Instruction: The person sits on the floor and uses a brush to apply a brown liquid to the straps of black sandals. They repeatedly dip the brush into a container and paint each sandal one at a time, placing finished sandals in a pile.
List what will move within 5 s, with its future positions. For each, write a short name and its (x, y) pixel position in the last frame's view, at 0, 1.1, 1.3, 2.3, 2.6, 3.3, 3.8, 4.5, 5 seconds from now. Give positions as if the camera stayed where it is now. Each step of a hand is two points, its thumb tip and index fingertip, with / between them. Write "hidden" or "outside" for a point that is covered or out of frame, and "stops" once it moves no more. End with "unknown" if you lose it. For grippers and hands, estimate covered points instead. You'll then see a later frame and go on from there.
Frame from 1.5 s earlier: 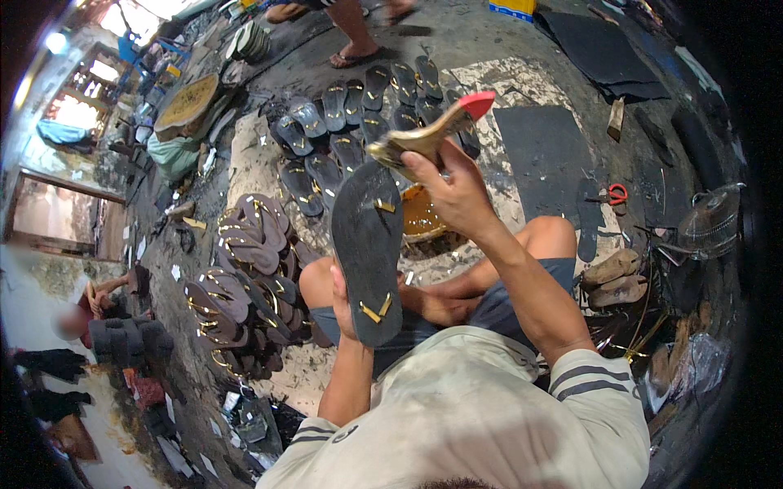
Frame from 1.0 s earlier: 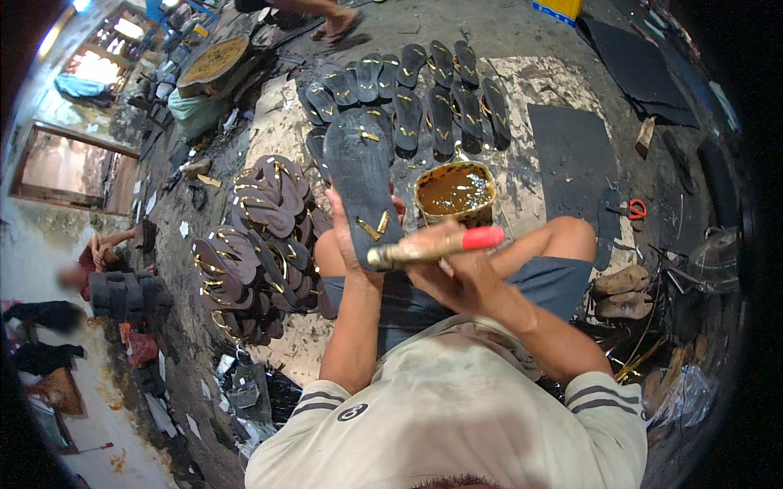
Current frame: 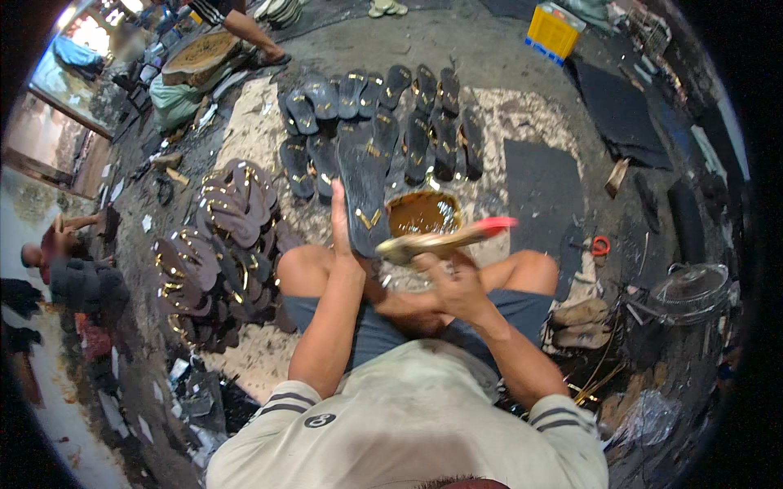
wooden brush with red tip: (443, 241) (441, 196) (428, 207) (447, 133) (473, 156) (399, 192) (533, 217) (520, 187) (430, 200)
black-soled sandal with gold straps: (363, 186) (354, 151) stops
black-soled sandal with gold straps: hidden (169, 268) (222, 274) (385, 252) (365, 242) (376, 204) (392, 151) (382, 140) (382, 140)
black-soled sandal with gold straps: hidden hidden hidden hidden hidden hidden hidden (218, 205) (213, 247)
left hand: (335, 186)/(370, 181) (172, 268)/(172, 271) (216, 278)/(213, 271) (359, 252)/(379, 226) (333, 253)/(349, 220) (347, 200)/(377, 176) (374, 142)/(395, 141) (235, 205)/(223, 206) (214, 242)/(208, 229)
right hand: (421, 259)/(425, 243) (433, 209)/(443, 202) (428, 217)/(436, 208) (434, 150)/(431, 143) (453, 171)/(448, 154) (387, 219)/(384, 197) (508, 225)/(504, 211) (493, 195)/(491, 195) (432, 215)/(437, 207)

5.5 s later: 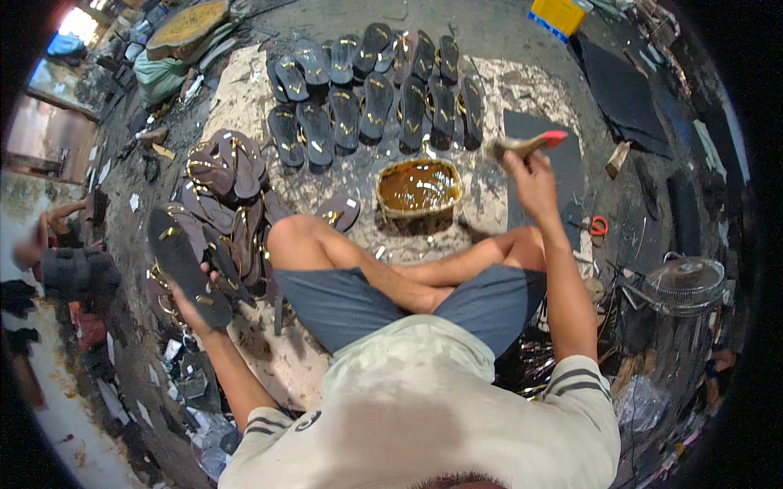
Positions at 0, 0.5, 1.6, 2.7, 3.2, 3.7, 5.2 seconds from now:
wooden brush with red tip: (524, 147) (479, 125) (392, 231) (527, 182) (518, 161) (428, 178) (417, 165)
black-soled sandal with gold straps: (187, 267) (296, 223) (329, 188) (270, 130) (288, 130) stops
black-soled sandal with gold straps: hidden hidden hidden (202, 176) (211, 170) (247, 248) (350, 209)
left hand: (178, 286)/(188, 261) (263, 226)/(289, 202) (277, 188)/(321, 159) (254, 133)/(272, 130) (221, 162)/(213, 171) (243, 254)/(236, 237) (296, 194)/(348, 172)
right hand: (503, 157)/(509, 156) (459, 129)/(450, 122) (366, 254)/(366, 230) (502, 189)/(499, 191) (497, 169)/(499, 160) (429, 189)/(434, 182) (395, 196)/(398, 169)

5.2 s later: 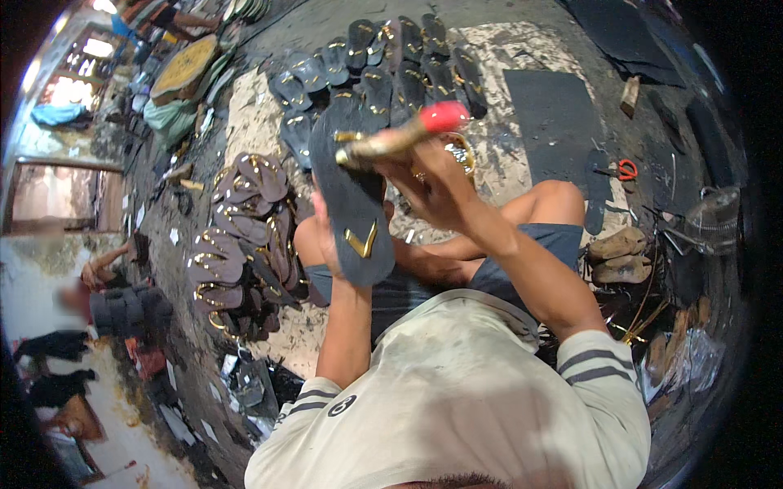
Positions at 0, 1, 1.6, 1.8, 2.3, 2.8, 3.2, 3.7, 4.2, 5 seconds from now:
wooden brush with red tip: (399, 137) (502, 126) (480, 134) (443, 149) (493, 135) (399, 186) (402, 121) (400, 212) (396, 210) (547, 130)
black-soled sandal with gold straps: (351, 193) (367, 154) (324, 125) stops
black-soled sandal with gold straps: hidden hidden (250, 178) (235, 183) (294, 239) (348, 181) (365, 218) (332, 170) (359, 157) (346, 98)
left hand: (303, 191)/(346, 161) (350, 154)/(368, 141) (261, 178)/(251, 168) (229, 193)/(226, 186) (323, 254)/(295, 234) (318, 186)/(350, 162) (327, 217)/(364, 192) (295, 180)/(337, 151) (328, 163)/(367, 151) (262, 159)/(256, 158)
right hand: (388, 171)/(380, 144) (477, 145)/(471, 131) (465, 148)/(466, 142) (443, 162)/(447, 155) (497, 147)/(504, 143) (372, 211)/(366, 184) (384, 149)/(381, 130) (379, 240)/(369, 221) (387, 229)/(375, 211) (533, 140)/(529, 139)

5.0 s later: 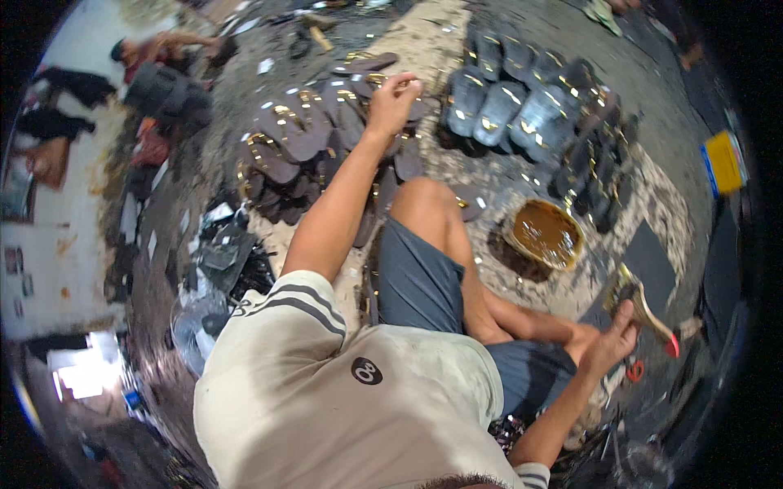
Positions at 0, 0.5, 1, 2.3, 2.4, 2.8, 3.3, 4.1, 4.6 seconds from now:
wooden brush with red tip: (641, 308) (563, 224) (606, 267) (582, 205) (572, 221) (548, 234) (565, 168) (649, 305) (643, 305)
black-soled sandal with gold straps: hidden (267, 129) (405, 202) (491, 255) (488, 257) (500, 208) (524, 241) (543, 178) (571, 132)
left hand: (422, 87)/(413, 79) (268, 126)/(254, 119) (396, 233)/(369, 208) (457, 225)/(484, 211) (459, 222)/(487, 209) (457, 182)/(504, 188) (493, 189)/(532, 188) (532, 154)/(548, 165) (442, 96)/(434, 91)
right hand: (629, 306)/(624, 298) (553, 234)/(558, 222) (600, 276)/(608, 275) (577, 201)/(576, 183) (571, 214)/(572, 192) (513, 251)/(532, 226) (534, 215)/(546, 203) (621, 286)/(619, 274) (632, 300)/(629, 293)

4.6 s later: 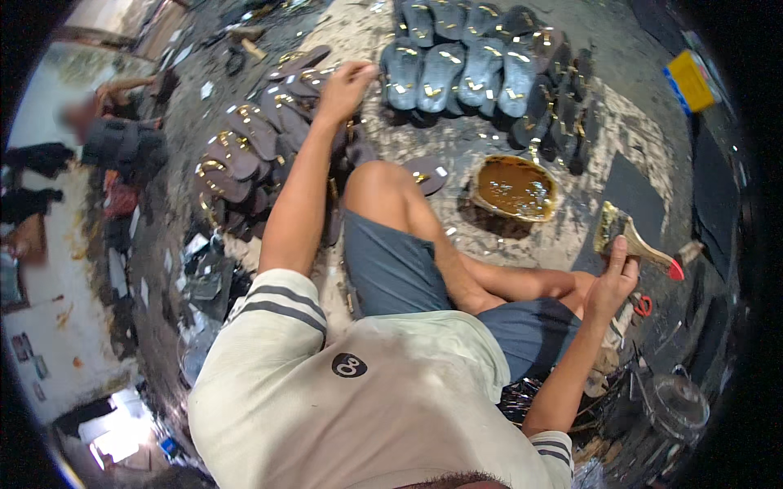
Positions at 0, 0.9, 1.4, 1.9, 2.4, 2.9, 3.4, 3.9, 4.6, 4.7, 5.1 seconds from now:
wooden brush with red tip: (634, 242) (525, 170) (600, 189) (595, 144) (584, 129) (536, 183) (531, 142) (532, 214) (654, 269) (660, 267) (638, 245)
black-soled sandal with gold straps: hidden (291, 213) (356, 196) (427, 185) (465, 218) (453, 175) (473, 187) (456, 164) (524, 113) (533, 91) (549, 89)
left hand: (373, 76)/(366, 73) (282, 182)/(268, 159) (370, 236)/(350, 205) (394, 168)/(437, 167) (435, 201)/(467, 188) (422, 152)/(477, 152) (442, 154)/(489, 148) (430, 162)/(475, 168) (512, 93)/(532, 100) (504, 84)/(514, 92) (305, 107)/(297, 108)
right hand: (621, 238)/(616, 232) (522, 187)/(526, 180) (587, 196)/(589, 196) (565, 148)/(555, 139) (556, 151)/(549, 139) (498, 207)/(507, 182) (500, 177)/(512, 162) (506, 219)/(511, 198) (640, 255)/(628, 260) (644, 252)/(633, 260) (629, 239)/(621, 237)

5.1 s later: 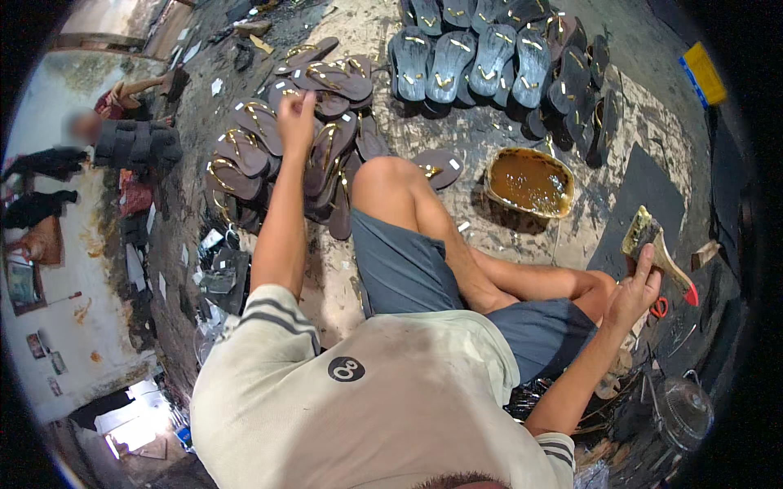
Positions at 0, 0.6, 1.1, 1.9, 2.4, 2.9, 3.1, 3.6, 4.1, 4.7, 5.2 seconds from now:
wooden brush with red tip: (658, 253) (540, 169) (654, 197) (592, 179) (478, 294) (533, 258) (660, 323) (662, 295) (600, 182) (593, 206) (535, 144)
black-soled sandal with gold straps: hidden (296, 167) (371, 175) (470, 227) (465, 156) (536, 181) (580, 153) (601, 107) stops
black-soled sandal with gold straps: hidden hidden hidden hidden hidden hidden hidden hidden (328, 168) (353, 203) (450, 222)
left hand: (319, 99)/(311, 100) (290, 175)/(289, 167) (352, 179)/(364, 154) (425, 205)/(455, 180) (417, 132)/(471, 120) (504, 149)/(540, 157) (559, 130)/(578, 142) (451, 61)/(456, 58) (335, 173)/(329, 168) (346, 221)/(343, 196) (423, 191)/(457, 164)
right hand: (649, 246)/(642, 243) (538, 181)/(549, 180) (627, 187)/(620, 185) (560, 188)/(561, 161) (459, 300)/(466, 273) (506, 271)/(516, 250) (633, 310)/(634, 291) (649, 289)/(643, 289) (577, 187)/(583, 180) (589, 204)/(594, 198) (508, 170)/(519, 144)

